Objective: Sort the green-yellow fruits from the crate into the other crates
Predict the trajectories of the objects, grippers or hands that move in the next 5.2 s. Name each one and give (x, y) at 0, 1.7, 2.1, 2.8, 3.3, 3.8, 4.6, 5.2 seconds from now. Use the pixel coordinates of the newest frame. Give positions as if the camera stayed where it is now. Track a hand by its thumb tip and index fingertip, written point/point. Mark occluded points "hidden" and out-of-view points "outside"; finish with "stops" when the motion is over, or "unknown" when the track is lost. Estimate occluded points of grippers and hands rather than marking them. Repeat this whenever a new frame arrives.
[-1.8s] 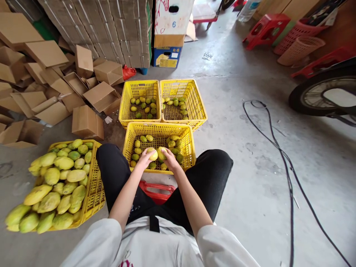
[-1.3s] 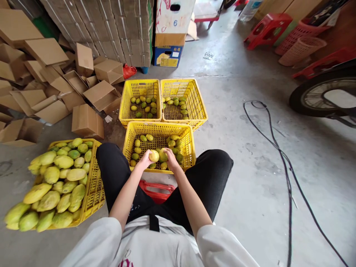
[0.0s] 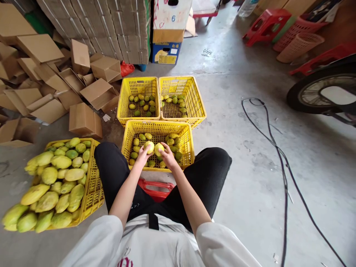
yellow mango: (149, 148) (151, 150) (154, 152) (155, 152) (155, 150) (154, 153) (154, 152) (152, 150)
left hand: (152, 144)/(149, 145) (154, 146)/(151, 146) (155, 148)/(153, 146) (157, 149)/(154, 146) (154, 146)/(152, 145) (157, 149)/(153, 148) (154, 148)/(151, 147) (152, 143)/(150, 146)
right hand: (159, 149)/(160, 144) (159, 149)/(160, 146) (159, 150)/(162, 146) (162, 147)/(163, 146) (167, 146)/(166, 144) (159, 150)/(163, 146) (161, 148)/(162, 144) (162, 150)/(162, 143)

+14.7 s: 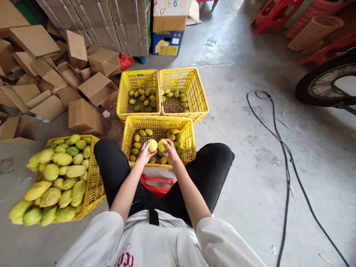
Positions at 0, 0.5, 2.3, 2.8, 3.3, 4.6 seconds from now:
yellow mango: (152, 145) (151, 155) hidden hidden hidden hidden
left hand: (151, 141)/(151, 142) (153, 148)/(150, 150) unknown
right hand: (164, 142)/(165, 140) (167, 138)/(168, 139) (170, 144)/(169, 145) (165, 162)/(167, 160) unknown

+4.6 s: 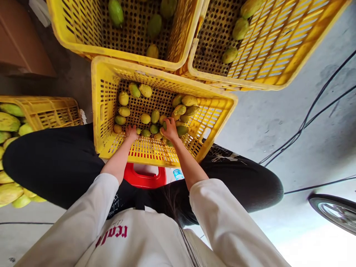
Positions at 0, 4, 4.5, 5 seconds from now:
plump yellow mango: (124, 111) (139, 106) stops
left hand: (140, 136)/(137, 128) (146, 109)/(141, 99) stops
right hand: (162, 128)/(162, 120) (149, 94)/(159, 91) (147, 95)/(156, 95) (145, 94)/(152, 93)

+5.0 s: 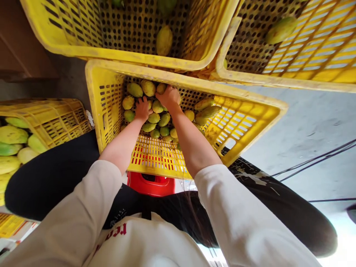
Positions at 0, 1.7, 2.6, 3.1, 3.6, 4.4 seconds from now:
plump yellow mango: (146, 105) (122, 121) (147, 234) (133, 205) (139, 207) (140, 214)
small green mango: hidden (180, 130) (220, 232) (217, 232) (207, 226) (194, 228)
left hand: (156, 109)/(149, 97) (135, 120)/(130, 116) (140, 231)/(149, 237) (125, 207)/(133, 200) (135, 209)/(142, 198) (135, 215)/(141, 206)
right hand: (154, 92)/(162, 89) (177, 118)/(182, 120) (224, 237)/(225, 235) (235, 248)/(233, 233) (210, 236)/(216, 220) (197, 239)/(203, 220)

